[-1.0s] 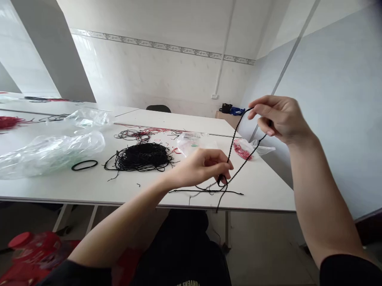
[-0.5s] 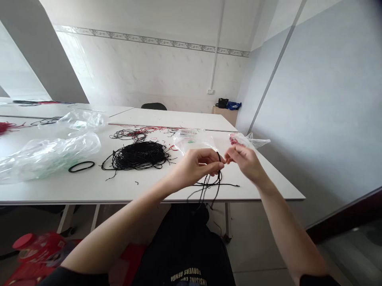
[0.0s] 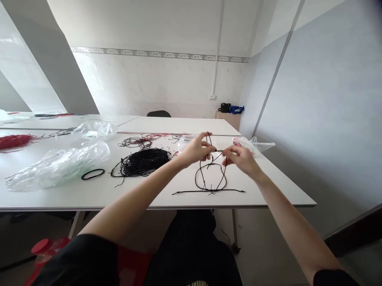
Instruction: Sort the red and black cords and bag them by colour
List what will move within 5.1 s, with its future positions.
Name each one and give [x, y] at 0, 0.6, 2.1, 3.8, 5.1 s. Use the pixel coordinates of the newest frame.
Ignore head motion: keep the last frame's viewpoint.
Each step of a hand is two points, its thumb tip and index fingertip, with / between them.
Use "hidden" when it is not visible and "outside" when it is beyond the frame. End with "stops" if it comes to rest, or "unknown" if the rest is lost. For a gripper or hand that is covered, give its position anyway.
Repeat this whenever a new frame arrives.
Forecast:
looped black cord bunch: [211, 168] [211, 176] [214, 175] [207, 181] [207, 181]
left hand: [219, 148]/[215, 136] [205, 185]/[204, 181] [210, 174]/[208, 169] [145, 159]/[141, 156] unknown
right hand: [224, 151]/[224, 156] [223, 183]/[221, 184] [222, 171]/[222, 171] [214, 169]/[214, 173] [213, 169]/[213, 173]

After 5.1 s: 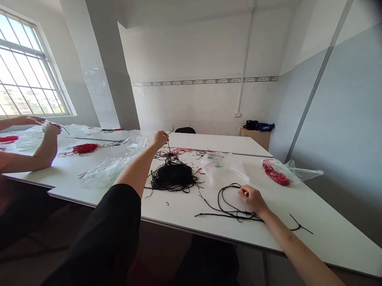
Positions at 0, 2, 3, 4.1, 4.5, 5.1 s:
knotted black cord: hidden hidden [168, 142] [244, 178] stops
right hand: [241, 191]/[241, 196] [241, 192]/[242, 197] [241, 193]/[242, 198] [246, 168]/[244, 169] [246, 168]/[245, 173] [249, 166]/[250, 166]

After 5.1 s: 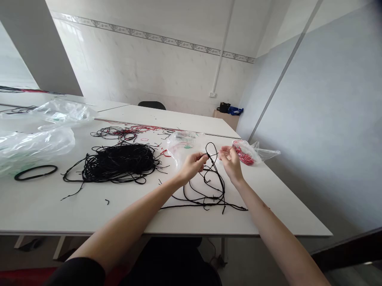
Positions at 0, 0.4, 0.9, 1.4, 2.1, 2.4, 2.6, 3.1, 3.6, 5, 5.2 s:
right hand: [220, 151]/[220, 150] [212, 157]/[211, 161] [214, 157]/[213, 163] [212, 158]/[213, 165] [210, 159]/[210, 162] [210, 160]/[208, 159] [212, 158]/[211, 157] [212, 158]/[210, 160] [227, 149]/[220, 154] [211, 158]/[211, 163] [213, 157]/[213, 163]

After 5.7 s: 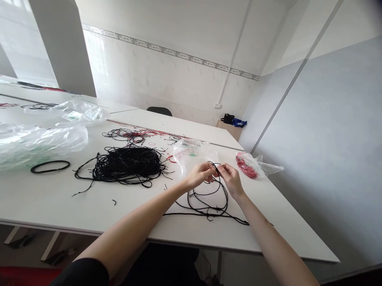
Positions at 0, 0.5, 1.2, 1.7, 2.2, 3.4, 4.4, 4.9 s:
looped black cord bunch: [208, 200] [208, 200] [208, 200] [208, 200] [208, 200] [208, 200] [185, 201] [178, 210]
knotted black cord: [214, 172] [217, 170] [224, 159] [280, 206] [306, 215] [214, 215] hidden hidden
left hand: [216, 171]/[215, 174] [213, 171]/[211, 174] [193, 149]/[191, 151] [254, 182]/[261, 181] [234, 209]/[217, 223] [196, 209]/[195, 207] [191, 189]/[197, 192] [190, 196]/[189, 202]
right hand: [219, 167]/[218, 172] [230, 161]/[226, 166] [268, 164]/[266, 172] [273, 163]/[261, 161] [377, 176]/[355, 172] [237, 205]/[236, 210] [197, 181]/[197, 183] [191, 181]/[192, 186]

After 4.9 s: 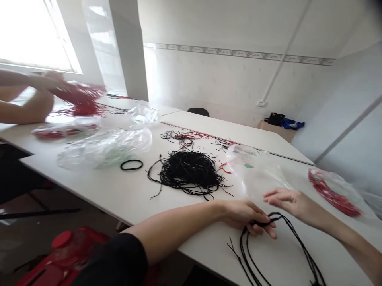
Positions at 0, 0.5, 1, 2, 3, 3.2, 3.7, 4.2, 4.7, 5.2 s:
looped black cord bunch: [276, 246] [244, 240] [261, 230] [267, 241] [270, 242] [272, 242] [270, 241] [272, 243] [274, 249] [270, 251]
tangled black cord: hidden hidden hidden [209, 169] [243, 110] [252, 103] [217, 103] [224, 101] [232, 135] [197, 170]
left hand: [271, 221]/[273, 229] [265, 224]/[267, 226] [269, 217]/[265, 224] [272, 217]/[267, 224] [267, 216]/[267, 223] [264, 214]/[267, 223] [267, 216]/[266, 223] [264, 216]/[266, 223] [272, 214]/[270, 222] [276, 219]/[270, 226]
right hand: [269, 199]/[266, 205] [181, 158]/[188, 164] [200, 100]/[198, 106] [210, 170]/[215, 171] [275, 10]/[268, 30] [274, 11]/[265, 19] [212, 23]/[213, 41] [221, 33]/[227, 40] [221, 86]/[225, 95] [204, 175]/[200, 172]

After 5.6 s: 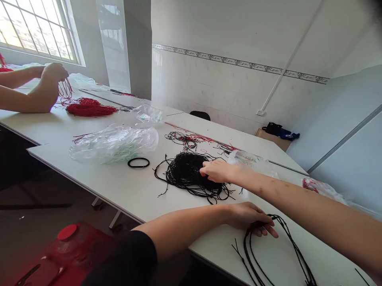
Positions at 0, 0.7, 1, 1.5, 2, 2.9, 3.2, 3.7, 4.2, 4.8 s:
looped black cord bunch: [276, 246] [273, 239] [274, 239] [278, 243] [297, 249] [298, 239] [295, 239] [290, 238] [287, 240] [287, 240]
knotted black cord: [201, 172] [211, 94] [222, 113] [285, 141] [373, 178] [302, 220] [300, 217] [297, 215] [295, 211] [300, 212]
left hand: [279, 222]/[272, 228] [273, 221]/[270, 227] [272, 220]/[270, 226] [276, 215]/[271, 221] [289, 207]/[294, 215] [290, 206]/[290, 202] [288, 205]/[287, 200] [284, 201]/[284, 199] [290, 208]/[279, 217] [289, 209]/[282, 221]
right hand: [210, 177]/[205, 177] [239, 29]/[241, 37] [242, 77]/[243, 85] [352, 66]/[344, 79] outside [298, 219]/[294, 222] [293, 213]/[294, 220] [296, 213]/[294, 219] [293, 209]/[295, 216] [298, 206]/[298, 216]

